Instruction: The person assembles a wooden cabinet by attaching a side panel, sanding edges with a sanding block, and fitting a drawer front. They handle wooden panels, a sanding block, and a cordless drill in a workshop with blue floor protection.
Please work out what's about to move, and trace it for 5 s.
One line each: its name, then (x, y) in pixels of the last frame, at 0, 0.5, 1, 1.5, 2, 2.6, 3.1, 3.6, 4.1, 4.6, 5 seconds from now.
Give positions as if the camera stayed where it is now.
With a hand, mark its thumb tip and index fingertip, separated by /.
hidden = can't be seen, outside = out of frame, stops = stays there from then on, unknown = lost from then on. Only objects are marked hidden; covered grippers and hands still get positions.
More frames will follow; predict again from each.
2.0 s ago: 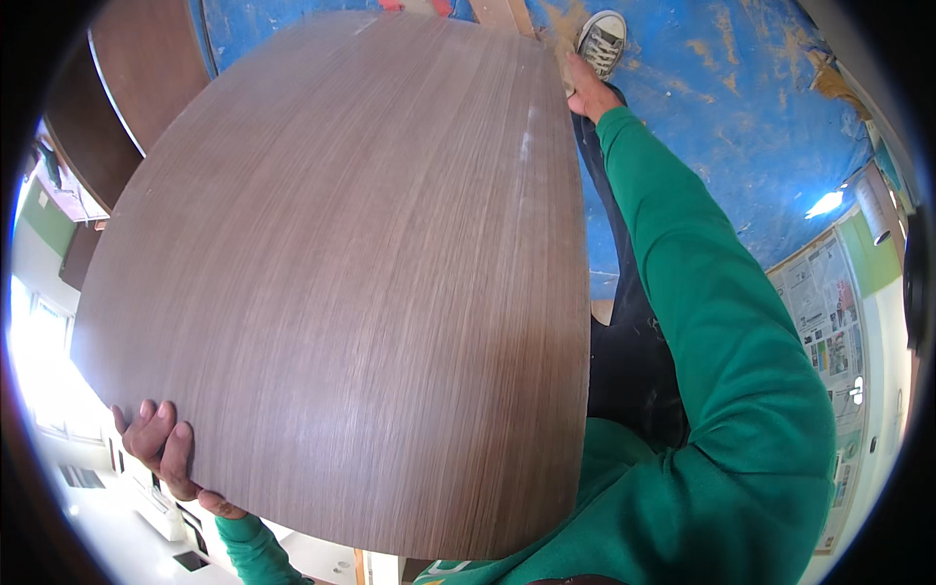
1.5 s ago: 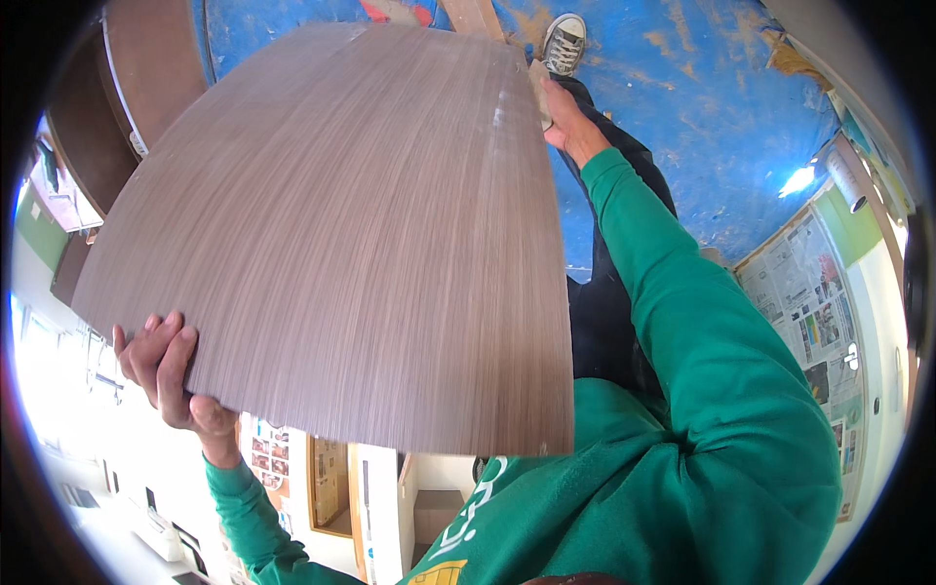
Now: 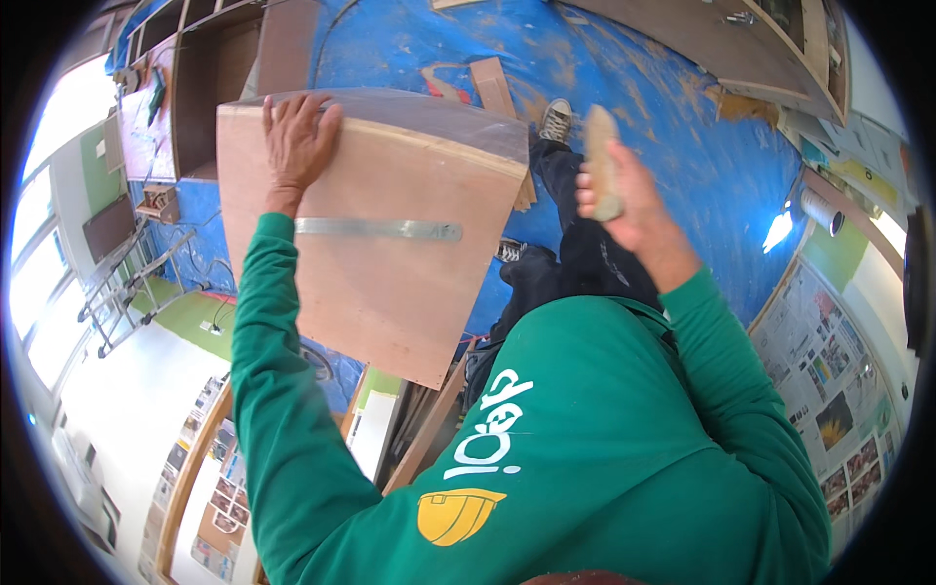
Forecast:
wooden sanding block (hand plane): (601, 164) (696, 285) (665, 245) (659, 217) (626, 295) (668, 270) (659, 181) (603, 189) (562, 167) (556, 184) (552, 175)
left hand: (333, 111)/(326, 99) (311, 243)/(290, 230) (323, 237)/(296, 223) (319, 235)/(291, 224) (562, 310)/(548, 235) (672, 274)/(656, 218) (670, 191)/(649, 132) outside outside outside outside
right hand: (612, 142)/(588, 167) (704, 262)/(693, 274) (672, 223)/(661, 237) (664, 201)/(651, 212) (649, 285)/(627, 284) (714, 241)/(701, 238) (662, 229)/(651, 186) (604, 171)/(593, 193) (569, 170)/(548, 185) (546, 178)/(545, 186) (553, 166)/(543, 175)

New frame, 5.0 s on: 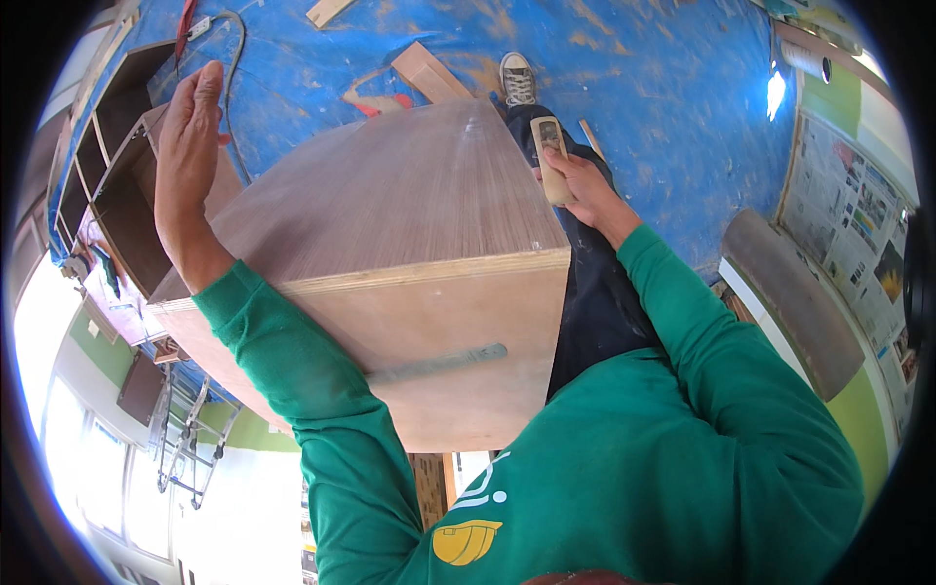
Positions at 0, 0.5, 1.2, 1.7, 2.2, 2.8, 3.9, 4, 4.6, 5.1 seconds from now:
wooden sanding block (hand plane): (551, 158) (530, 150) (498, 100) (510, 117) (517, 128) (527, 142) (625, 130) (617, 128) hidden hidden
left hand: (216, 60)/(218, 69) (232, 80)/(232, 87) (224, 105)/(213, 104) (241, 94)/(245, 88) (241, 103)/(251, 89) (253, 108)/(263, 91) (245, 123)/(255, 106) (247, 121)/(256, 104) outside outside/(329, 1)
right hand: (549, 148)/(541, 160) (524, 136)/(520, 151) (487, 95)/(485, 109) (501, 108)/(495, 121) (507, 118)/(494, 132) (519, 132)/(502, 144) (617, 115)/(603, 134) (620, 111)/(609, 132) outside/(394, 11) outside/(366, 7)

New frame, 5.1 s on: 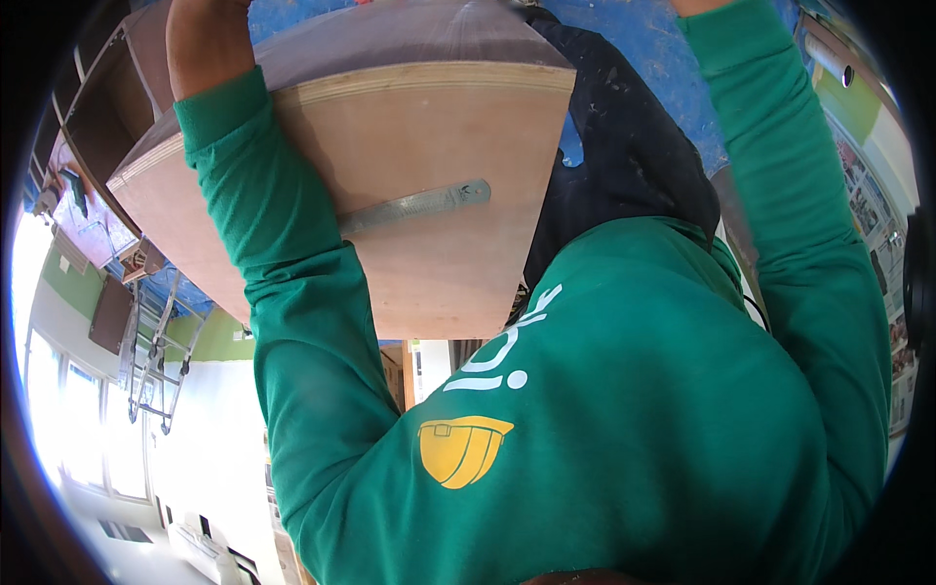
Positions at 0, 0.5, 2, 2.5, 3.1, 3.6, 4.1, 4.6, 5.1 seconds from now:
wooden sanding block (hand plane): hidden hidden (499, 8) (503, 10) (505, 9) (513, 14) (520, 18) (534, 27) (574, 60)

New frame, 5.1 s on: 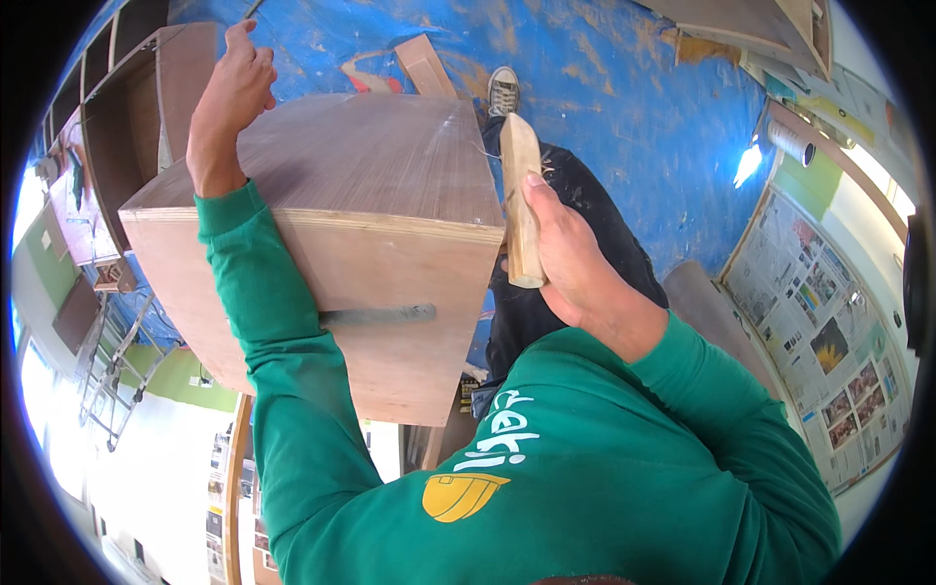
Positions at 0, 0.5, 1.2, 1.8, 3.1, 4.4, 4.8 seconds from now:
wooden sanding block (hand plane): (522, 200) (703, 226) (620, 185) (584, 179) (488, 128) (497, 159) (494, 142)
left hand: (264, 73)/(269, 57) (110, 281)/(87, 265) (259, 334)/(226, 330) (209, 264)/(173, 260) (208, 284)/(174, 278) stops
right hand: (531, 182)/(501, 203) (712, 209)/(697, 219) (627, 167)/(609, 190) (588, 163)/(567, 183) (489, 120)/(474, 127) (504, 150)/(481, 163) (491, 132)/(476, 144)

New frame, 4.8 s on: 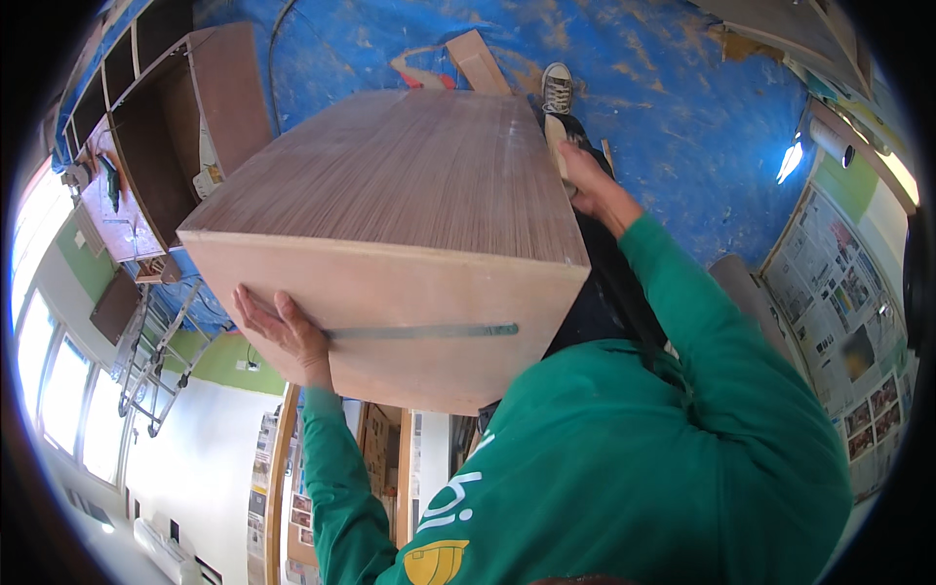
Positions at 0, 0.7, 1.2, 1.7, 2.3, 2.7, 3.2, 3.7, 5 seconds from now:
wooden sanding block (hand plane): (559, 151) (543, 121) (558, 151) (581, 202) (592, 221) (602, 265) (725, 312) (729, 362) (741, 318)
left hand: (281, 297)/(242, 288) (267, 308)/(232, 297) (281, 289)/(239, 281) (283, 282)/(240, 277) (286, 281)/(243, 275) (283, 278)/(240, 272) (271, 275)/(235, 266) (581, 236)/(577, 198) (657, 348)/(626, 310)
right hand: (556, 142)/(540, 151) (540, 109)/(529, 118) (559, 143)/(540, 149) (584, 187)/(557, 195) (597, 202)/(574, 229) (614, 244)/(580, 260) (749, 309)/(707, 308) (749, 360)/(720, 353) (750, 326)/(742, 313)

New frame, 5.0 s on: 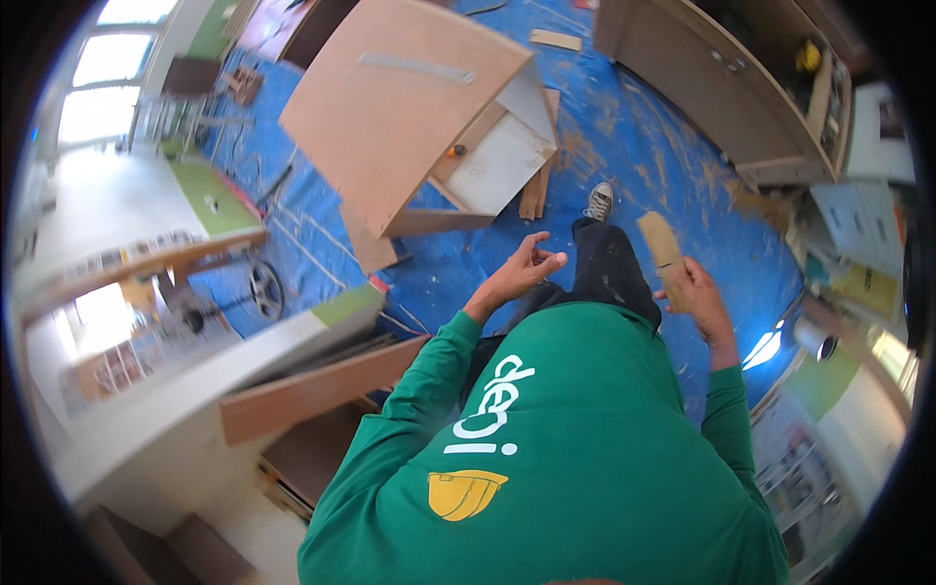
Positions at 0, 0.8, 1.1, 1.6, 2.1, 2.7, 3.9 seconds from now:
wooden sanding block (hand plane): (665, 260) (429, 336) (413, 373) (379, 370) (363, 347) hidden hidden
left hand: (562, 257)/(546, 235) (388, 347)/(392, 321) (378, 368)/(389, 361) (391, 370)/(367, 362) (371, 349)/(356, 339) (358, 313)/(360, 311) (329, 298)/(343, 307)
right hand: (676, 264)/(669, 267) (433, 273)/(436, 283) (418, 202)/(410, 180) (447, 79)/(459, 54) (435, 86)/(455, 61) (443, 101)/(455, 73) (387, 77)/(397, 57)

